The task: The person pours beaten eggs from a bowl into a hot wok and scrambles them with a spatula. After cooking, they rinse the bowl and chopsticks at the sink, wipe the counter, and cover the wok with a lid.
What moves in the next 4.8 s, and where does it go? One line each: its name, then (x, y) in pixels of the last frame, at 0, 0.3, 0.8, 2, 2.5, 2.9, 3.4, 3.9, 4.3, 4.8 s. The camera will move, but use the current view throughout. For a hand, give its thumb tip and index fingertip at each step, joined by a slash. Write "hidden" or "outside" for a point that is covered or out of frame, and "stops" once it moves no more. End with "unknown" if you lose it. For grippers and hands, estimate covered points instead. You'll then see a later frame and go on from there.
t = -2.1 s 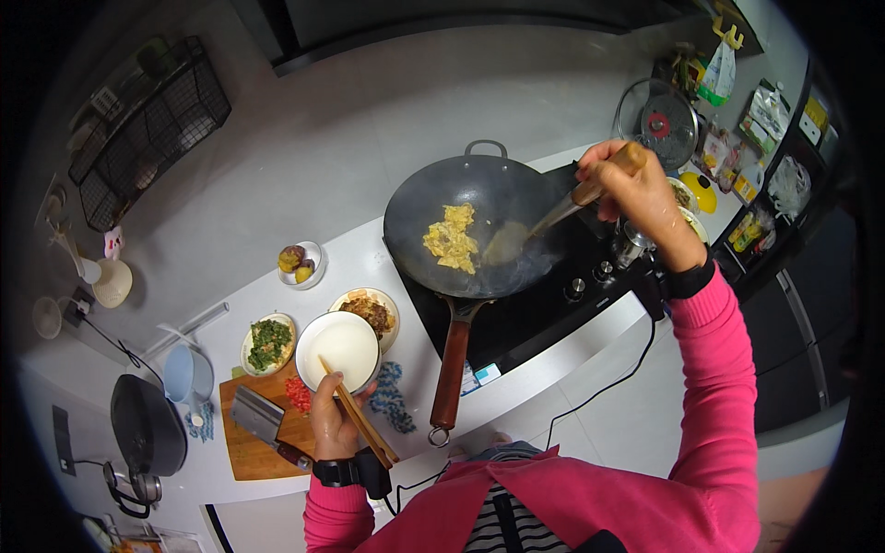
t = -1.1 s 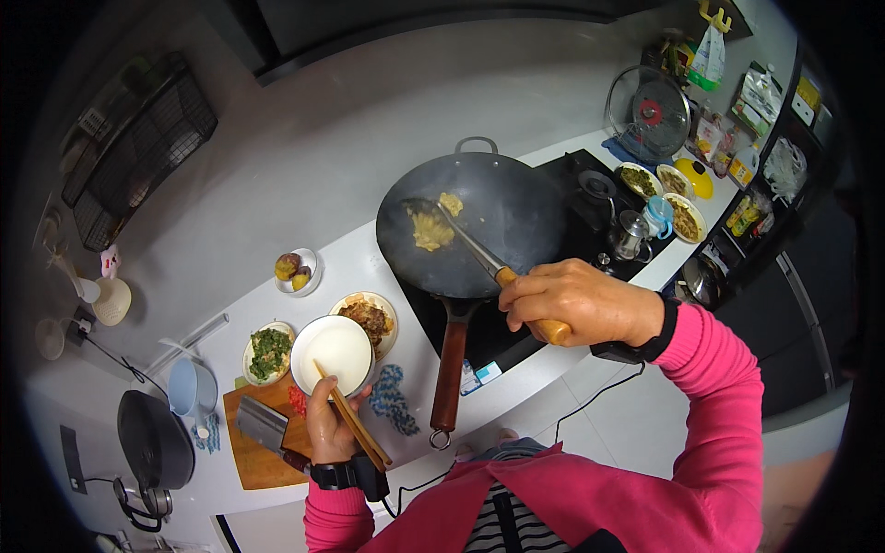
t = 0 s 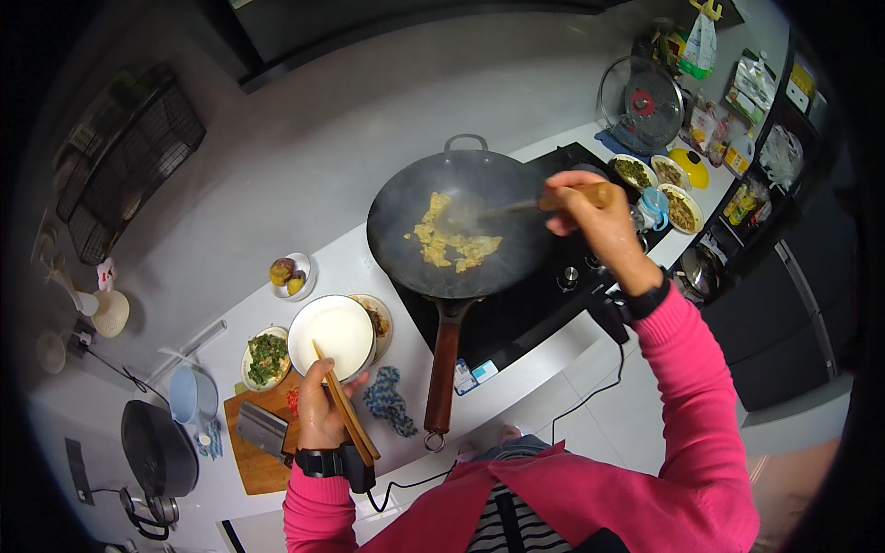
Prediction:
white bowl with dark rim: (332, 339) (335, 331) (339, 316) (360, 269) (358, 271) (349, 284) (343, 292) (351, 287) stops
pair of wooden chopsticks: (344, 405) (344, 400) (341, 388) (350, 337) (349, 338) (346, 356) (342, 366) (349, 358) stops
metal spatula with wooden handle: (526, 207) (524, 202) (508, 208) (525, 218) (531, 201) (509, 193) (533, 193) (544, 206) (525, 195) (507, 198)
yellow scrambled eggs: (449, 238) (454, 249) (466, 248) (466, 242) (469, 242) (460, 239) stops
left hand: (329, 360)/(331, 347) (331, 354)/(336, 340) (333, 336)/(339, 322) (352, 285)/(356, 274) (351, 288)/(355, 276) (341, 302)/(347, 289) (337, 311)/(342, 297) (343, 307)/(347, 289) stops
right hand: (558, 190)/(548, 186) (543, 175)/(534, 176) (546, 186)/(533, 189) (549, 219)/(541, 217) (559, 179)/(545, 177) (528, 153)/(520, 158) (564, 154)/(556, 158) (580, 176)/(569, 173) (549, 161)/(539, 164) (532, 158)/(525, 167)

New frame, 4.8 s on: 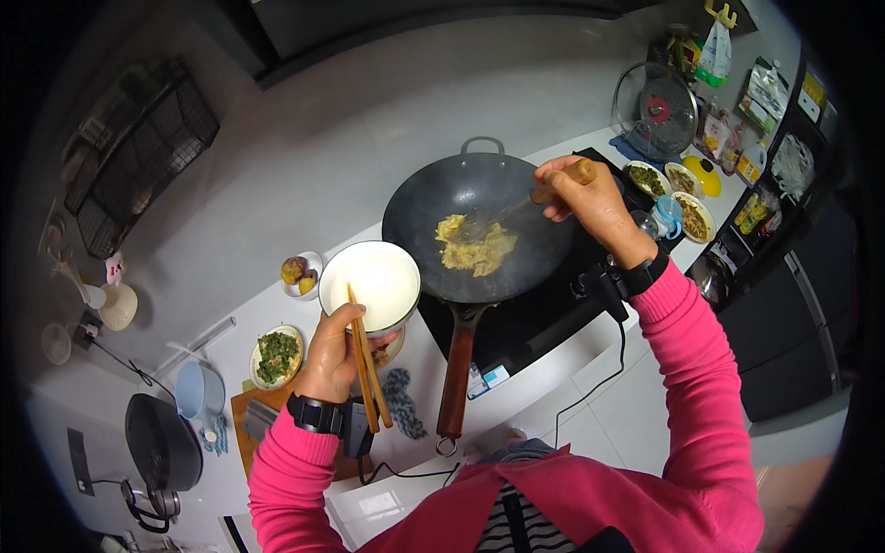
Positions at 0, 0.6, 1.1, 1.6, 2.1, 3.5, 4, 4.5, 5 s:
white bowl with dark rim: (369, 288) (373, 290) (369, 291) (371, 291) (375, 273) (419, 235) (413, 228) (373, 226) (391, 229)
pair of wooden chopsticks: (366, 359) (369, 360) (365, 362) (367, 360) (368, 342) (411, 272) (397, 262) (346, 272) (372, 274)
metal spatula with wooden handle: (527, 205) (573, 197) (540, 210) (520, 185) (517, 187) (589, 246) (591, 249) (587, 253) (575, 292)
yellow scrambled eggs: (476, 246) (475, 244) (446, 236) (436, 223) (473, 245) (476, 244) (463, 241) (477, 239) (477, 239)
left hand: (361, 307)/(364, 292) (365, 308)/(368, 293) (362, 310)/(366, 295) (363, 308)/(366, 294) (367, 293)/(367, 277) (411, 240)/(403, 235) (404, 233)/(397, 231) (364, 233)/(364, 231) (379, 236)/(372, 233)
right hand: (553, 165)/(545, 174) (589, 128)/(582, 136) (574, 187)/(566, 192) (555, 146)/(542, 155) (548, 155)/(534, 159) (640, 247)/(626, 242) (628, 281)/(628, 273) (640, 318)/(642, 317) (650, 366)/(649, 370)

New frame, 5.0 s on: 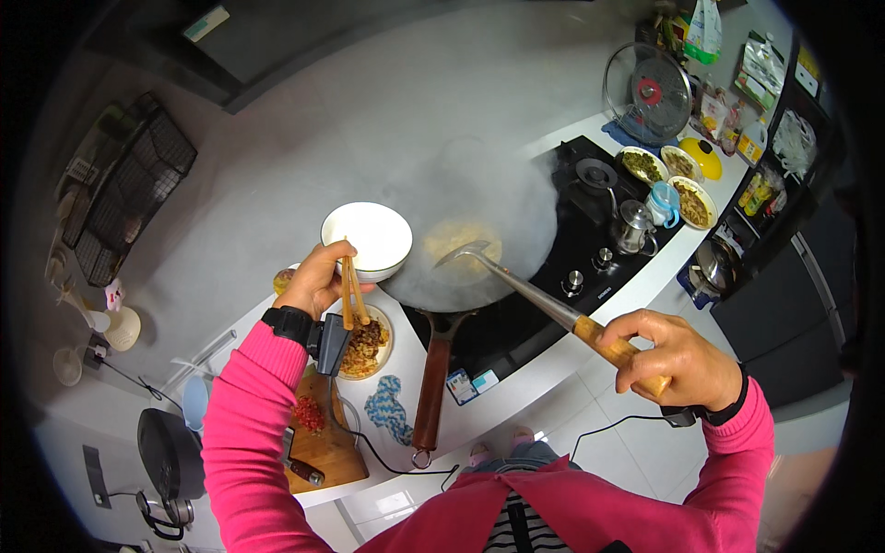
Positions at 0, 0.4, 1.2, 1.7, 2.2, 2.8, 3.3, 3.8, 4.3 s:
white bowl with dark rim: (366, 241) (394, 246) (411, 216) (382, 203) (348, 259) (267, 353) (244, 393) (215, 420) (225, 468)
pair of wooden chopsticks: (351, 286) (385, 290) (398, 298) (383, 300) (344, 318) (275, 419) (246, 449) (230, 466) (246, 509)
metal spatula with wooden handle: (545, 301) (551, 319) (568, 305) (582, 277) (583, 246) (554, 284) (533, 344) (399, 373) (271, 455)
left hand: (354, 249)/(351, 244) (382, 249)/(367, 242) (403, 226)/(383, 181) (370, 216)/(343, 168) (339, 273)/(342, 267) (261, 374)/(272, 354) (236, 411)/(247, 396) (213, 437)/(217, 421) (226, 483)/(229, 467)
right hand: (632, 380)/(627, 387) (629, 404)/(619, 408) (637, 386)/(640, 391) (651, 351)/(662, 354) (653, 307)/(666, 312) (702, 325)/(686, 322) (650, 389)/(637, 368) (582, 475)/(570, 447) (356, 467)/(347, 461)

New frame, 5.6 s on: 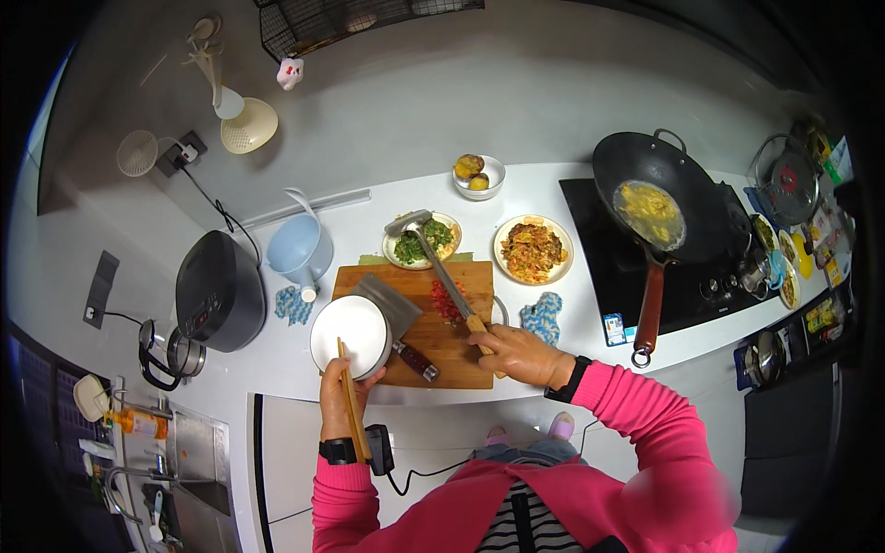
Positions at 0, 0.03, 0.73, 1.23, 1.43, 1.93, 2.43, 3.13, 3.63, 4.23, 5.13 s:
white bowl with dark rim: (350, 337) (350, 338) (360, 331) (425, 307) (454, 307) (470, 312) (391, 412) (244, 525) (192, 540) (193, 519) (199, 527)
pair of wooden chopsticks: (351, 401) (351, 401) (360, 396) (442, 368) (477, 348) (546, 352) (470, 398) outside (219, 550) (217, 531) (222, 531)
metal spatula with wooden handle: (447, 282) (446, 282) (445, 285) (439, 259) (439, 259) (439, 259) (439, 259) (439, 259) (439, 259) hidden hidden
chrome faucet lever: (162, 465) (162, 465) (162, 465) (162, 465) (162, 465) (162, 465) (162, 465) (162, 465) (162, 465) (168, 444) (159, 459)
left hand: (344, 358)/(349, 340) (344, 358)/(349, 341) (353, 351)/(358, 334) (419, 327)/(403, 310) (442, 320)/(429, 303) (454, 318)/(452, 304) (380, 428)/(381, 413) (251, 539)/(251, 531) (198, 549)/(201, 545) (197, 528)/(202, 529) (207, 533)/(210, 529)
right hand: (496, 365)/(488, 363) (498, 366)/(489, 364) (491, 378)/(476, 357) (455, 399)/(445, 375) (481, 366)/(475, 359) (558, 380)/(549, 368) (494, 418)/(477, 414) outside (164, 487)/(161, 484) (164, 443)/(170, 435) (209, 523)/(209, 525)

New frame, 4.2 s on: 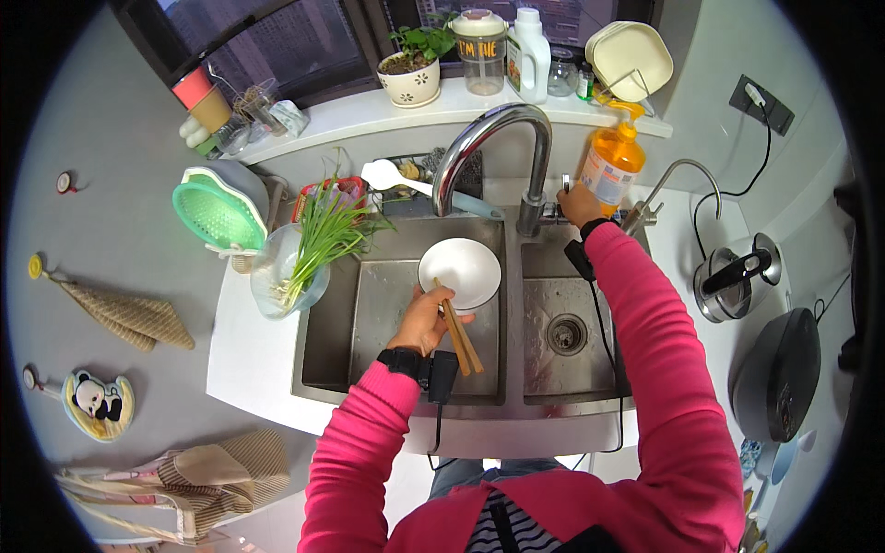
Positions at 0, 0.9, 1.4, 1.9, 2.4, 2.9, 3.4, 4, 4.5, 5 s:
white bowl with dark rim: (459, 274) (438, 274) (468, 284) (472, 292) (473, 300) (453, 306) (457, 288) (461, 294) (465, 302) (461, 281)
pair of wooden chopsticks: (458, 332) (450, 324) (418, 337) (440, 288) (383, 313) (379, 302) (393, 333) (411, 368) (405, 380) (412, 371)
left hand: (450, 292)/(438, 281) (434, 292)/(438, 288) (431, 290)/(436, 290) (425, 261)/(429, 254) (453, 281)/(458, 277) (463, 283)/(463, 282) (439, 292)/(433, 287) (441, 296)/(441, 300) (445, 304)/(449, 290) (443, 267)/(444, 274)
right hand: (559, 189)/(571, 200) (464, 309)/(457, 306) (492, 311)/(489, 311) (493, 319)/(489, 316) (493, 329)/(489, 323) (475, 332)/(470, 329) (481, 318)/(476, 315) (474, 330)/(476, 319) (445, 300)/(441, 294) (438, 302)/(426, 296)

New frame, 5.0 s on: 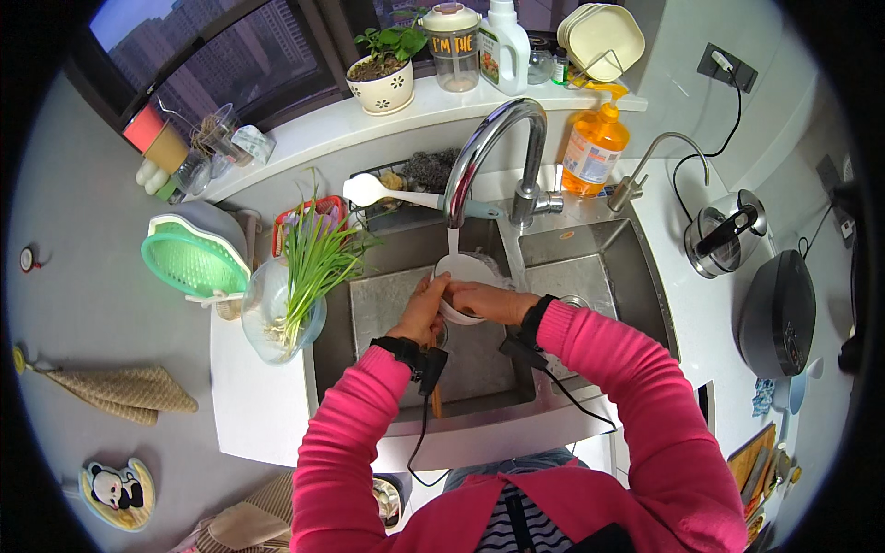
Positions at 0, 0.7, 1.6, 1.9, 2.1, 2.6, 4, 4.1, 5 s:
white bowl with dark rim: (466, 286) (468, 267) (495, 288) (495, 295) (524, 280) (731, 439) (716, 370) (679, 344) (728, 376)
pair of wooden chopsticks: (434, 387) hidden (402, 332) (398, 341) (494, 401) (661, 482) (644, 437) (597, 409) (695, 427)
small blue and white cloth: (763, 395) (763, 395) (763, 395) (763, 395) (763, 395) (763, 395) (763, 395) (763, 395) (745, 391)
left hand: (445, 275)/(445, 282) (464, 268)/(444, 240) (492, 322)/(500, 270) (482, 325)/(501, 274) (516, 278)/(497, 237) (715, 438)/(711, 435) (695, 385)/(734, 347) (653, 369)/(697, 327) (728, 366)/(716, 370)
right hand: (448, 313)/(433, 308) (550, 212)/(554, 194) (543, 283)/(541, 246) (546, 323)/(552, 292) (578, 353)/(590, 321) (731, 473)/(730, 445) (701, 405)/(708, 381) (684, 390)/(690, 367) (742, 405)/(746, 390)

